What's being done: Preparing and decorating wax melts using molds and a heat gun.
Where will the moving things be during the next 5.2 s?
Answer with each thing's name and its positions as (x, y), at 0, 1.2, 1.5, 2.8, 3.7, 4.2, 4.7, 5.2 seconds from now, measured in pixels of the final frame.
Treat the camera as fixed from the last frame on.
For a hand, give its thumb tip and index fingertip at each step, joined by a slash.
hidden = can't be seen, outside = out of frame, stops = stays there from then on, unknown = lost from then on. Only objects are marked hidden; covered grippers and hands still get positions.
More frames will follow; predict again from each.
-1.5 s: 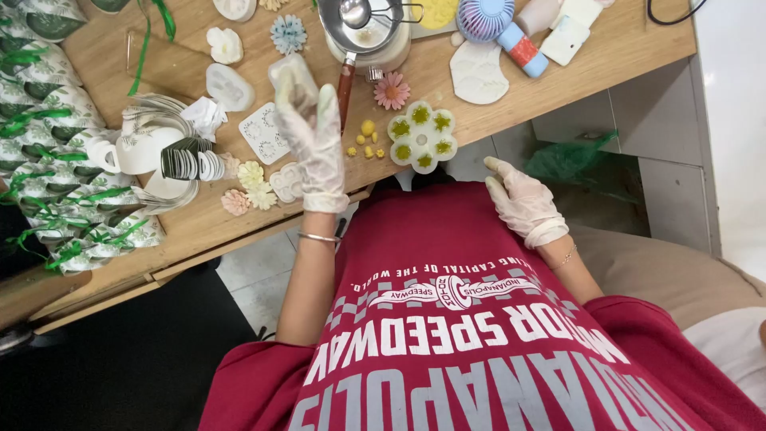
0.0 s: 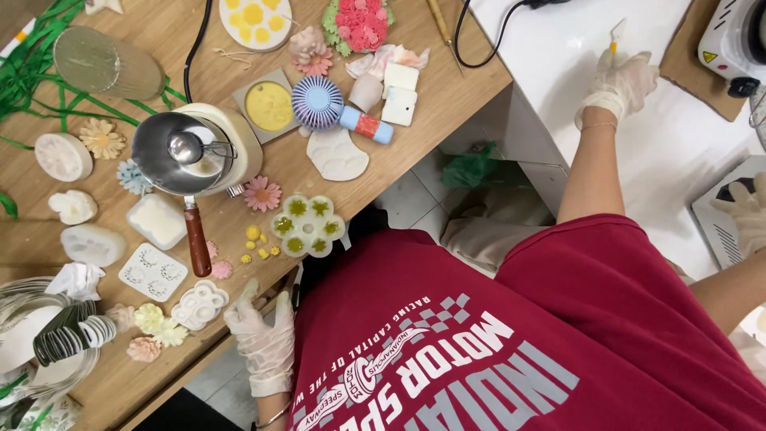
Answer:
yellow-handled palette knife: (614, 44) (296, 186) (291, 189) (271, 196) (180, 193) (268, 219) (231, 215) (158, 209)
left hand: (285, 295)/(249, 282) (268, 263)/(232, 249) (269, 263)/(235, 245) (271, 263)/(234, 241) (224, 250)/(156, 225) (252, 301)/(224, 275) (234, 294)/(193, 265) (231, 252)/(164, 219)
right hand: (628, 46)/(634, 53) (322, 195)/(301, 182) (311, 219)/(305, 195) (283, 196)/(273, 189) (199, 200)/(182, 188) (284, 224)/(277, 215) (249, 224)/(246, 217) (189, 225)/(185, 219)

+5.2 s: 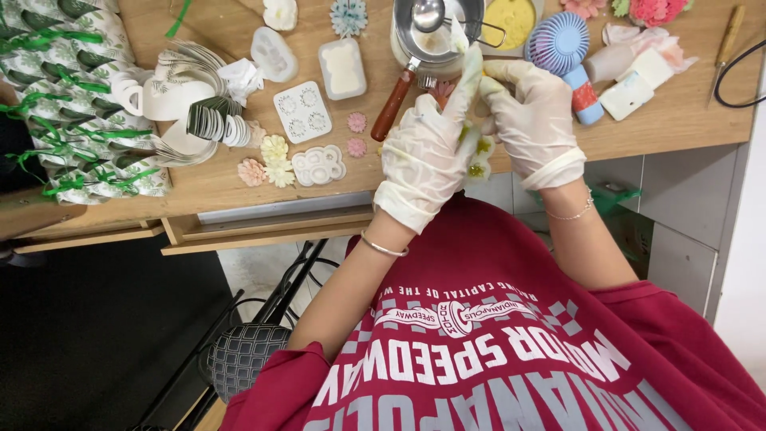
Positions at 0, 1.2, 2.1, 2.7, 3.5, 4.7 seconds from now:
yellow-handled palette knife: (467, 50) (512, 160) (508, 177) (507, 176) (503, 182) (487, 81)
left hand: (477, 135)/(479, 63) (488, 199)/(500, 151) (484, 215)/(483, 168) (476, 217)/(483, 170) (472, 213)/(460, 190) (448, 116)/(445, 78)
right hand: (482, 84)/(474, 77) (521, 173)/(512, 162) (511, 196)/(514, 181) (514, 191)/(518, 175) (511, 195)/(511, 187) (494, 89)/(492, 80)

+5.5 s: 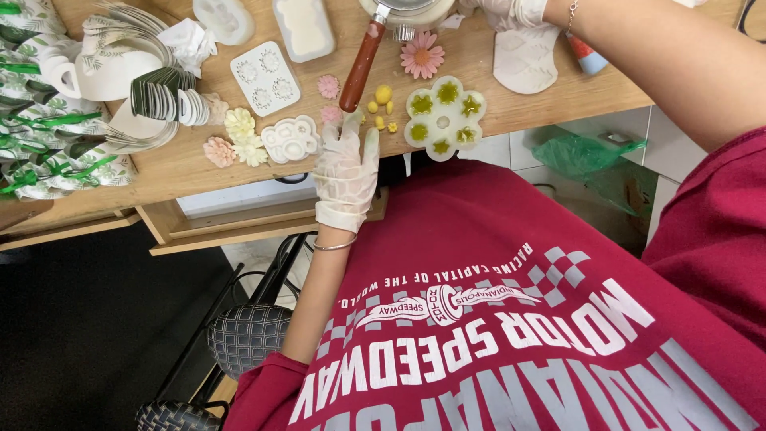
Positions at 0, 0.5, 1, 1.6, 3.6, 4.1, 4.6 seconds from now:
yellow-handled palette knife: hidden hidden (465, 28) (461, 47) hidden hidden (502, 106)
wooden desk drawer: (267, 232) (267, 232) (262, 226) (254, 210) hidden hidden hidden
left hand: (373, 135)/(356, 112) (314, 175)/(286, 161) (298, 205)/(305, 204) (276, 202)/(279, 180) (403, 194)/(395, 164) (437, 206)/(443, 191) (434, 205)/(440, 188)

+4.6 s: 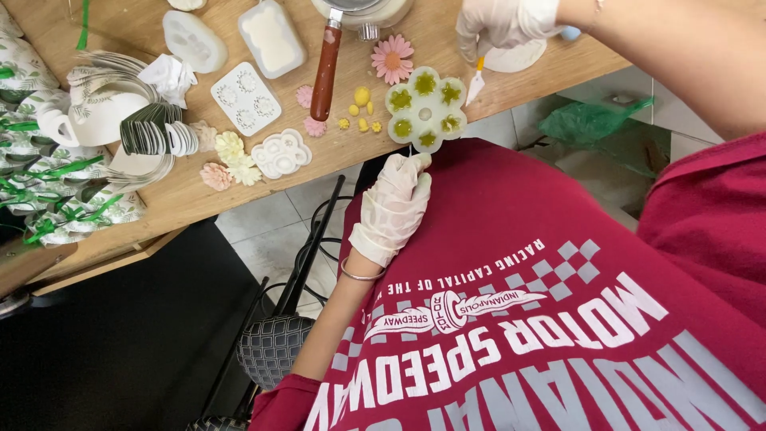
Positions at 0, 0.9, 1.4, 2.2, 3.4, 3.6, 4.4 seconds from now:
yellow-handled palette knife: (480, 67) (483, 139) (507, 140) (475, 113) (460, 88) stops
left hand: (425, 178)/(427, 160) (444, 181)/(461, 135) (441, 181)/(447, 133) (444, 176)/(445, 162) (455, 189)/(457, 141) (450, 193)/(461, 151) (456, 114)/(452, 117)
right hand: (489, 51)/(464, 55) (505, 136)/(489, 132) (519, 147)/(513, 131) (476, 129)/(474, 118) (468, 106)/(463, 92) (470, 106)/(464, 89) (468, 98)/(463, 86)

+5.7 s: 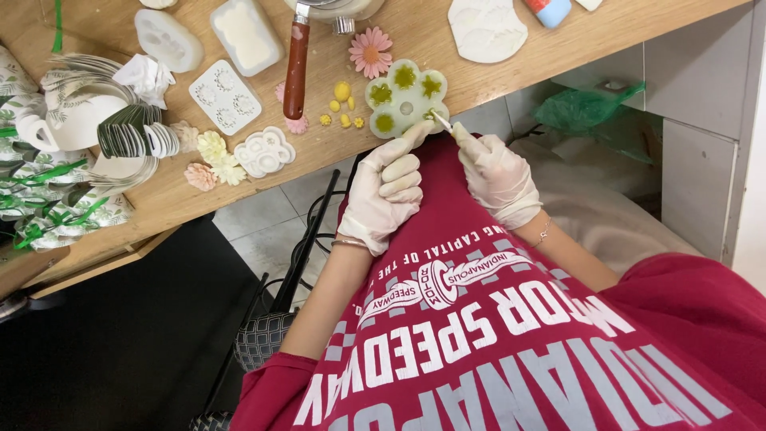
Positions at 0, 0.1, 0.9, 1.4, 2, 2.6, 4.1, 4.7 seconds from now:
yellow-handled palette knife: (449, 127) (443, 133) (455, 124) (453, 133) (467, 156) (464, 159) (448, 141) (443, 133)
left hand: (402, 142)/(429, 124) (399, 141)/(426, 123) (337, 147)/(353, 133) (330, 95)/(318, 95) (337, 65)/(328, 52) (335, 75)/(323, 71) (391, 151)/(382, 143) (390, 155)/(385, 146)
right hand: (464, 153)/(455, 126) (459, 157)/(449, 132) (463, 141)/(460, 110) (453, 146)/(457, 119) (465, 168)/(474, 145) (461, 172)/(473, 148) (460, 142)/(455, 130) (454, 132)/(462, 131)

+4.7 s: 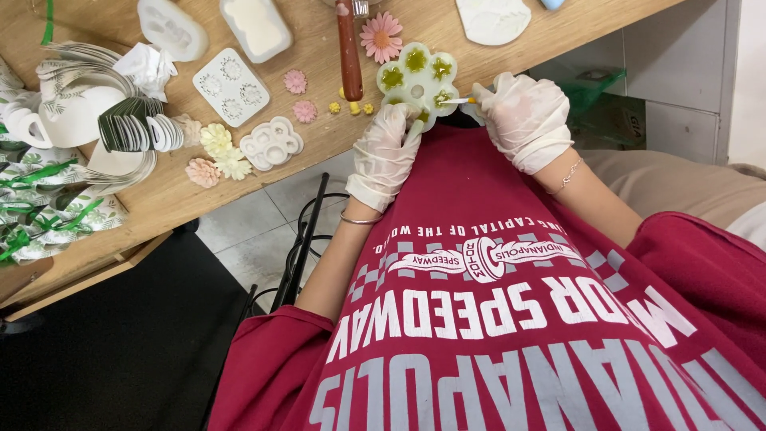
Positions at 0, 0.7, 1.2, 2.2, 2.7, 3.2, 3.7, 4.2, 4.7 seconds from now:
yellow-handled palette knife: (469, 101) (490, 100) (484, 98) (479, 99) (478, 102) (466, 102) (480, 108) (490, 109) (501, 74)
left hand: (418, 125)/(414, 115) (414, 128)/(412, 115) (405, 130)/(403, 119) (406, 133)/(404, 121) (405, 133)/(403, 121) (406, 133)/(403, 123) (406, 134)/(404, 122) (402, 135)/(399, 123) (413, 79)/(370, 62)
right hand: (480, 98)/(488, 97) (498, 107)/(495, 90) (495, 104)/(489, 86) (489, 103)/(483, 90) (489, 109)/(484, 93) (485, 109)/(469, 92) (488, 116)/(484, 100) (499, 116)/(496, 101) (489, 98)/(481, 71)

